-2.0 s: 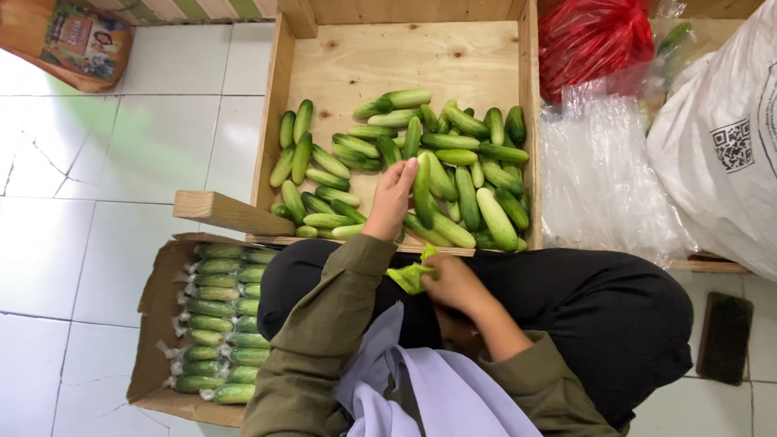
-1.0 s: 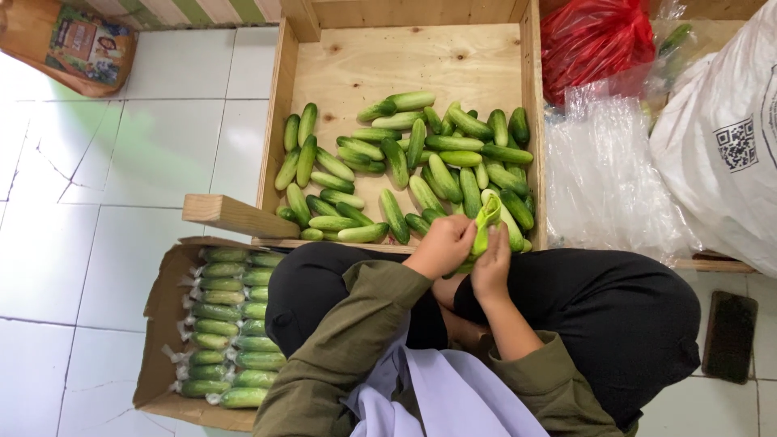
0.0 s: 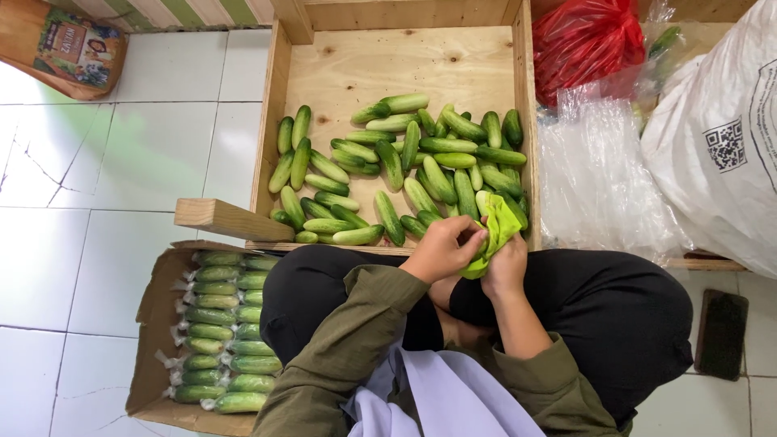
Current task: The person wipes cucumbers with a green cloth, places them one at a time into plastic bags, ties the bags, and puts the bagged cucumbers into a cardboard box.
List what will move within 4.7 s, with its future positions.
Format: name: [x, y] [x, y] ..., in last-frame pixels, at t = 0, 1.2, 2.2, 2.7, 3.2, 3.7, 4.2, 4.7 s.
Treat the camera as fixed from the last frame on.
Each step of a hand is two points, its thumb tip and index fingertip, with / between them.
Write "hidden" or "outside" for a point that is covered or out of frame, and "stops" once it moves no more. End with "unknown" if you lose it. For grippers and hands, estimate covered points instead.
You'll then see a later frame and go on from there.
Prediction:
lime green cloth: [494, 231] [466, 249] [464, 250] [464, 255] [472, 245] [457, 253] [467, 251] [468, 247]
left hand: [484, 234]/[481, 234] [476, 216]/[472, 200] [473, 215]/[475, 202] [466, 210]/[466, 196] [474, 219]/[475, 206] [466, 206]/[467, 195] [479, 230]/[466, 212] [467, 209]/[458, 195]
right hand: [492, 226]/[483, 218] [469, 231]/[457, 229] [486, 225]/[466, 224] [470, 231]/[453, 231] [484, 225]/[468, 225] [475, 226]/[457, 243] [475, 227]/[462, 233] [485, 220]/[465, 236]

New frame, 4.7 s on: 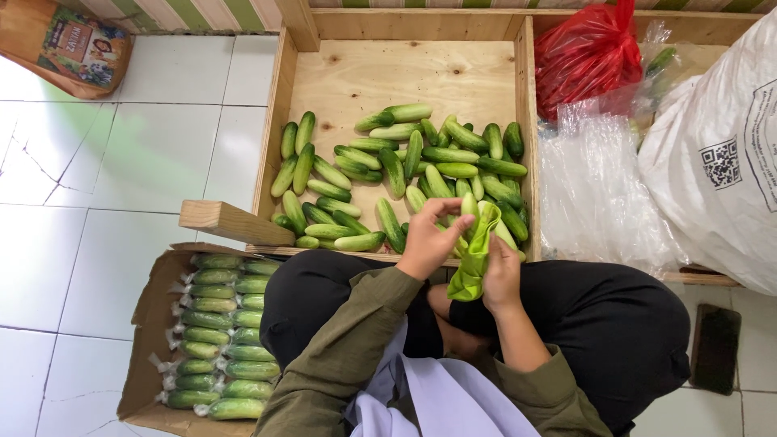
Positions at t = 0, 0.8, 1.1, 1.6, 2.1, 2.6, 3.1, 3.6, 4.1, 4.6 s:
green cucumber with pale tip: [469, 216] [493, 234] [476, 217] [477, 218] [477, 219] stops
lime green cloth: [474, 255] [486, 259] [472, 262] [482, 248] [484, 240] [477, 244] [455, 267] stops
left hand: [474, 218]/[465, 203] [492, 240]/[498, 223] [478, 224]/[474, 212] [485, 243]/[479, 235] [478, 238]/[473, 233] [475, 229]/[472, 219] [475, 221]/[467, 212] [469, 215]/[468, 209] [471, 219]/[467, 217] [470, 217]/[470, 217]
right hand: [492, 229]/[471, 244] [498, 232]/[474, 240] [488, 231]/[458, 238] [508, 230]/[479, 230] [498, 229]/[489, 215] [476, 239]/[461, 231] [468, 249]/[460, 239] [462, 254]/[458, 242] [463, 262]/[462, 238] [464, 256]/[457, 241]

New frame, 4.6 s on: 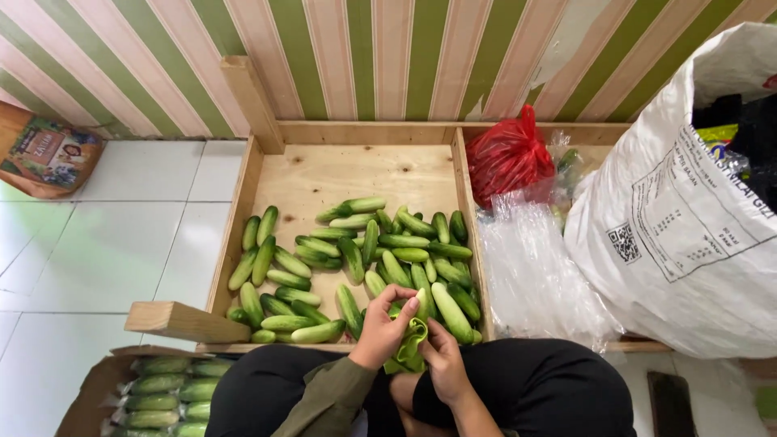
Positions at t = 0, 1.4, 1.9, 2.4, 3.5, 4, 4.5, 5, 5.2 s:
green cucumber with pale tip: [421, 305] [417, 301] [416, 299] [416, 300] [415, 301] [410, 304] [408, 295] [423, 303] [423, 305]
lime green cloth: [410, 345] [419, 337] [416, 337] [416, 335] [415, 335] [410, 342] [410, 333] [424, 325] [427, 325]
left hand: [416, 299]/[416, 299] [421, 300]/[423, 286] [419, 300]/[421, 287] [418, 300]/[422, 286] [420, 300]/[420, 286] [416, 301]/[412, 287] [415, 292]/[411, 282] [426, 304]/[423, 293] [428, 308]/[423, 297]
right hand: [415, 337]/[409, 322] [427, 328]/[418, 321] [426, 329]/[417, 317] [425, 328]/[415, 321] [426, 327]/[418, 313] [426, 322]/[410, 316] [425, 322]/[411, 324] [440, 311]/[424, 310] [441, 313]/[425, 308]

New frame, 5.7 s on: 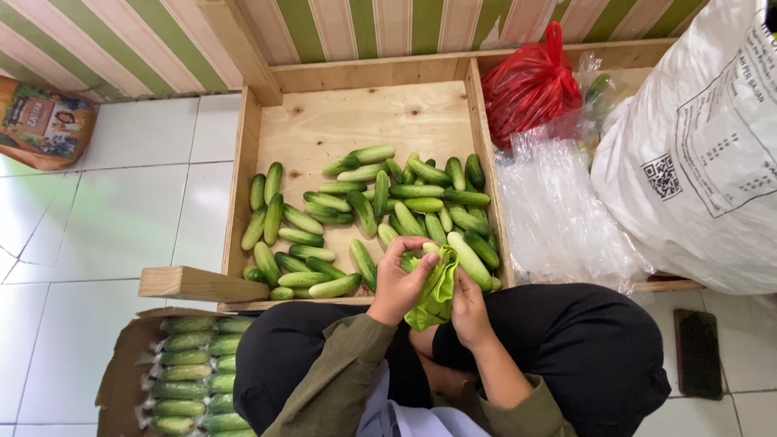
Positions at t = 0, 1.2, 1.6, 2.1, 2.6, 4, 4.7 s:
lime green cloth: [435, 290] [427, 300] [441, 303] [435, 299] [427, 312] [459, 278] [452, 291]
left hand: [436, 255]/[427, 247] [435, 256]/[419, 246] [441, 263]/[440, 244] [443, 268]/[432, 262] [432, 256]/[420, 250] [443, 268]/[448, 268] [447, 280]/[452, 294]
right hand: [452, 268]/[433, 265] [439, 282]/[434, 262] [458, 272]/[437, 272] [453, 275]/[436, 281] [440, 280]/[422, 290] [450, 276]/[445, 261] [479, 269]/[476, 251]

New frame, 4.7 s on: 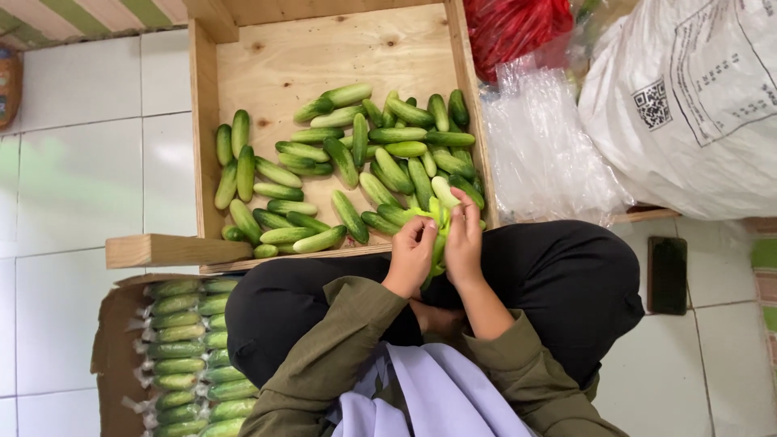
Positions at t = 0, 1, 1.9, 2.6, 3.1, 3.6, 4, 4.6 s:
green cucumber with pale tip: hidden [406, 213] [416, 209] [386, 205] [477, 237] [537, 234] [532, 231] [515, 228]
lime green cloth: [437, 231] [415, 241] [426, 208] [405, 224] [415, 221] stops
clear plastic bag: hidden hidden hidden hidden hidden hidden [565, 153] [512, 134]
left hand: [431, 221]/[438, 234] [387, 194]/[414, 188] [418, 204]/[418, 187] [374, 187]/[388, 183] [487, 176]/[503, 186] [578, 179]/[577, 171] [575, 179]/[575, 178] [501, 149]/[503, 149]
right hand: [463, 207]/[460, 189] [426, 232]/[426, 216] [414, 238]/[427, 210] [422, 233]/[413, 209] [478, 241]/[469, 228] [535, 238]/[532, 221] [527, 235]/[526, 221] [509, 232]/[509, 220]

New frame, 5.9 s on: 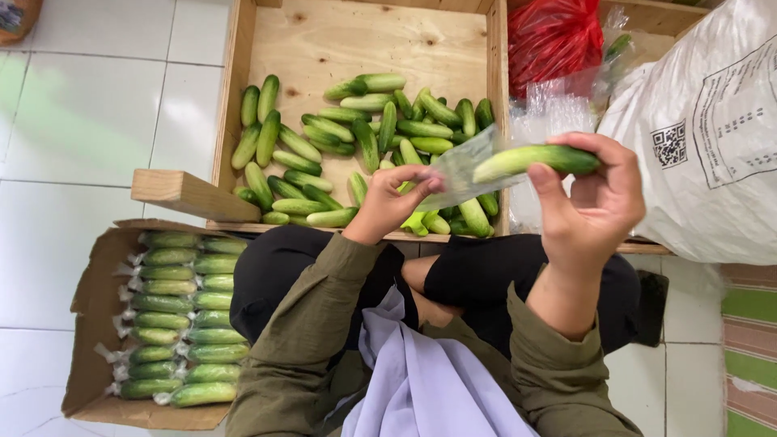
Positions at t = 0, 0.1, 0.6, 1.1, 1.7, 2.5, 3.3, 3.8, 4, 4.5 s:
green cucumber with pale tip: [535, 161] [512, 164] [454, 175] [433, 203] [411, 196] [399, 187] [405, 191] [407, 197] stops
clear plastic bag: [467, 170] [465, 174] [437, 222] [451, 211] [426, 127] [392, 124] [390, 133] [382, 142] stops
left hand: [440, 183]/[443, 183] [439, 184]/[448, 178] [445, 197]/[450, 185] [451, 216]/[462, 196] [436, 177]/[435, 181] [406, 157]/[409, 155] [406, 161]/[412, 165] [403, 158]/[407, 167] [406, 158]/[409, 167] [408, 162]/[413, 171]
right hand: [534, 160]/[572, 141] [508, 159]/[549, 141] [472, 182]/[487, 141] [474, 183]/[476, 185] [432, 218]/[429, 208] [432, 214]/[433, 198] [410, 220]/[418, 204] [427, 216]/[422, 198] [408, 223]/[424, 198] [403, 232]/[412, 205]

